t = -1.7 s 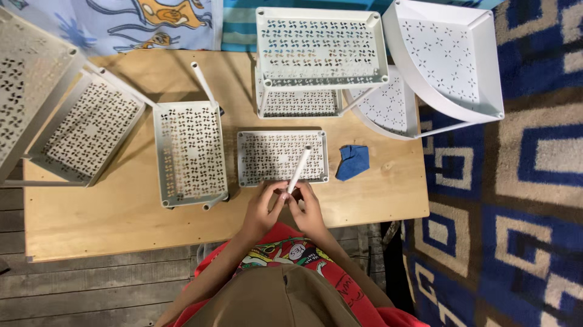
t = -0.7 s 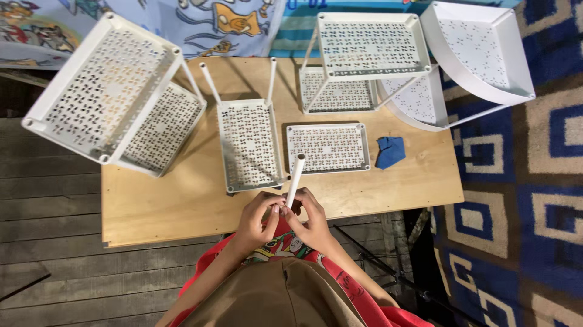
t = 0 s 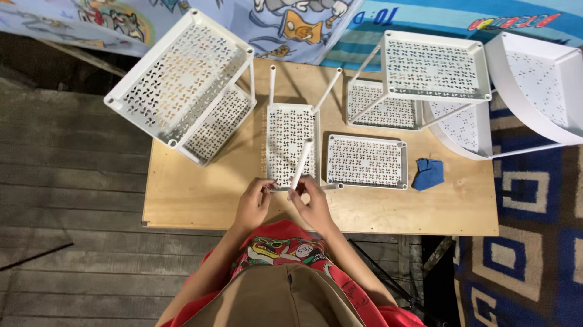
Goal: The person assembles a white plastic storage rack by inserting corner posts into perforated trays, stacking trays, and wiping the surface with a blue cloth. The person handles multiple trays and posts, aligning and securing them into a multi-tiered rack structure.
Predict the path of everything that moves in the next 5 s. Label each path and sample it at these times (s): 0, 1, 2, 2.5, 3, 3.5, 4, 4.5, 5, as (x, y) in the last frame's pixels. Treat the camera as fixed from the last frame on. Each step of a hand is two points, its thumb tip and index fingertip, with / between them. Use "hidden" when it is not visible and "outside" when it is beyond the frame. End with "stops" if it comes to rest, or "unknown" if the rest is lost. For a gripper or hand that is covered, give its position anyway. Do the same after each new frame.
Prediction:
white plastic corner post: (302, 164) (277, 182) (275, 190) (274, 188) (274, 187) (284, 192) stops
left hand: (268, 191)/(271, 181) (274, 191)/(271, 177) (272, 192)/(271, 184) (273, 193)/(273, 183) (268, 185)/(270, 167) (263, 192)/(260, 181) (333, 226)/(332, 221) (365, 196)/(368, 183) (339, 187)/(324, 165)
right hand: (290, 191)/(293, 182) (272, 188)/(272, 183) (276, 195)/(270, 186) (274, 193)/(271, 184) (296, 197)/(295, 191) (298, 201)/(295, 192) (357, 217)/(353, 209) (417, 198)/(415, 192) (408, 185)/(412, 176)

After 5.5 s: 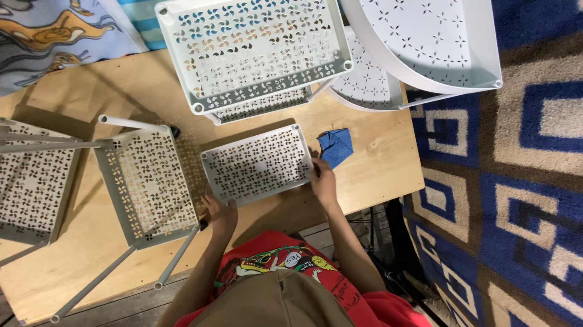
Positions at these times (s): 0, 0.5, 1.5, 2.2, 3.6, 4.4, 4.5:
white perforated rectangular tray: (259, 165) (283, 176) (237, 227) (128, 208) (123, 184) (128, 192) (132, 194)
left hand: (233, 199)/(206, 193) (236, 217)/(215, 198) (130, 299)/(149, 274) outside/(68, 297) (68, 272)/(110, 245) (69, 277)/(91, 245) (71, 277)/(91, 246)
right hand: (312, 169)/(313, 159) (349, 177)/(348, 165) (312, 173)/(311, 156) (166, 241)/(174, 195) (140, 197)/(149, 162) (147, 156)/(168, 116) (137, 142)/(162, 97)

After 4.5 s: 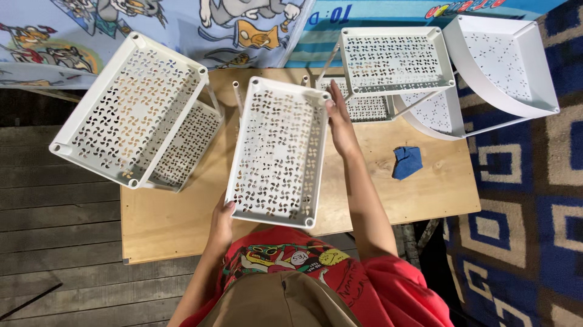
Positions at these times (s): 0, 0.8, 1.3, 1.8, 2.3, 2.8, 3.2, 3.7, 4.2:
white perforated rectangular tray: (279, 152) (279, 154) (303, 161) (325, 161) (328, 158) (323, 164) (322, 155) (338, 153) (330, 157)
left hand: (232, 203)/(238, 187) (222, 196)/(230, 180) (232, 161)/(241, 161) (261, 123)/(266, 123) (249, 144)/(256, 136) (264, 171)/(265, 159) (247, 179)/(264, 171) (268, 191)/(277, 189) (267, 189)/(272, 190)
right hand: (327, 102)/(332, 82) (334, 108)/(330, 103) (373, 148)/(369, 148) (390, 181)/(386, 176) (393, 184)/(388, 180) (321, 209)/(329, 167) (293, 199)/(274, 191) (306, 205)/(287, 196) (307, 206)/(285, 198)

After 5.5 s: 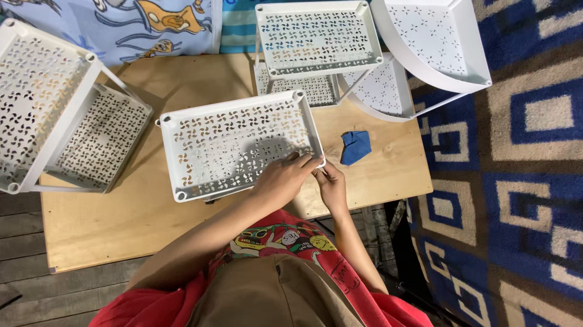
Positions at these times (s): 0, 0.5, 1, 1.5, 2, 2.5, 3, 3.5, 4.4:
white perforated rectangular tray: (241, 146) (237, 147) (237, 145) (236, 155) (238, 164) (236, 163) (235, 162) (236, 164) (224, 161)
left hand: (299, 174)/(317, 158) (298, 174)/(314, 160) (293, 175)/(313, 160) (304, 184)/(315, 167) (291, 134)/(295, 110) (284, 113)/(296, 105) (283, 110)/(293, 105) (289, 115)/(287, 108) (141, 106)/(150, 101)
right hand: (313, 170)/(312, 158) (309, 171)/(308, 164) (311, 172)/(308, 163) (304, 121)/(301, 95) (289, 128)/(288, 113) (293, 122)/(288, 115) (296, 127)/(289, 116) (300, 124)/(292, 116) (260, 102)/(253, 85)

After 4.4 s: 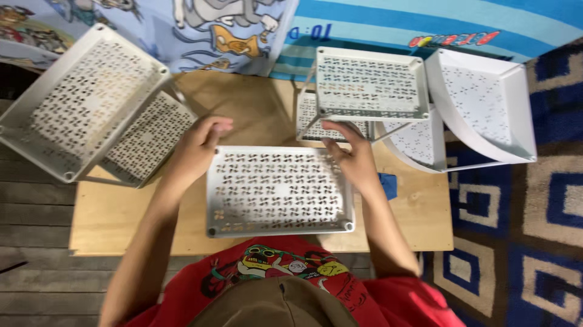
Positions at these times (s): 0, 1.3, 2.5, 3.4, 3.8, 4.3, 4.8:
white perforated rectangular tray: (281, 190) (283, 184) (299, 189) (306, 184) (304, 184) (296, 188) (274, 196)
left hand: (219, 126)/(225, 122) (217, 149)/(225, 155) (244, 163)/(233, 138) (307, 196)/(308, 160) (304, 196)/(306, 162) (277, 189)/(277, 158) (211, 204)/(208, 159)
right hand: (325, 143)/(323, 126) (229, 149)/(230, 144) (341, 176)/(367, 149) (317, 185)/(330, 154) (315, 187)/(330, 155) (347, 190)/(367, 157) (315, 244)/(325, 181)

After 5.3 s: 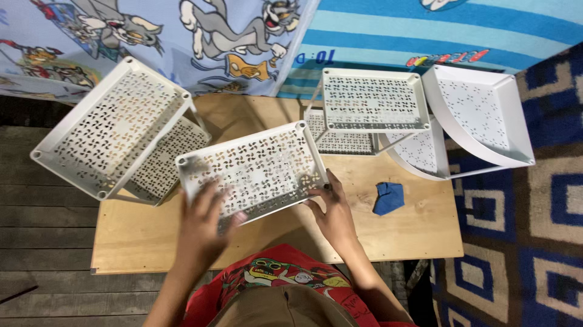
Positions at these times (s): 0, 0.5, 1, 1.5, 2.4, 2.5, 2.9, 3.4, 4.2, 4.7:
white perforated wheeled tray with posts: hidden hidden (272, 173) (272, 157) (268, 134) (270, 133) (272, 134) (272, 134) (272, 134) hidden
white perforated rectangular tray: (255, 175) (258, 151) (263, 130) (263, 112) (263, 84) stops
left hand: (237, 214)/(227, 191) (236, 197)/(245, 187) (237, 171)/(249, 163) (236, 150)/(249, 141) (236, 124)/(248, 114) (236, 123)/(248, 114) (244, 115)/(249, 103) (305, 140)/(315, 134) (365, 137)/(373, 123) (353, 138)/(357, 130)
right hand: (307, 203)/(311, 192) (305, 185)/(310, 178) (308, 166)/(313, 159) (307, 148)/(311, 142) (304, 123)/(309, 116) (305, 122)/(309, 116) (307, 121)/(319, 102) (378, 161)/(384, 151) (441, 138)/(445, 125) (434, 135)/(430, 124)

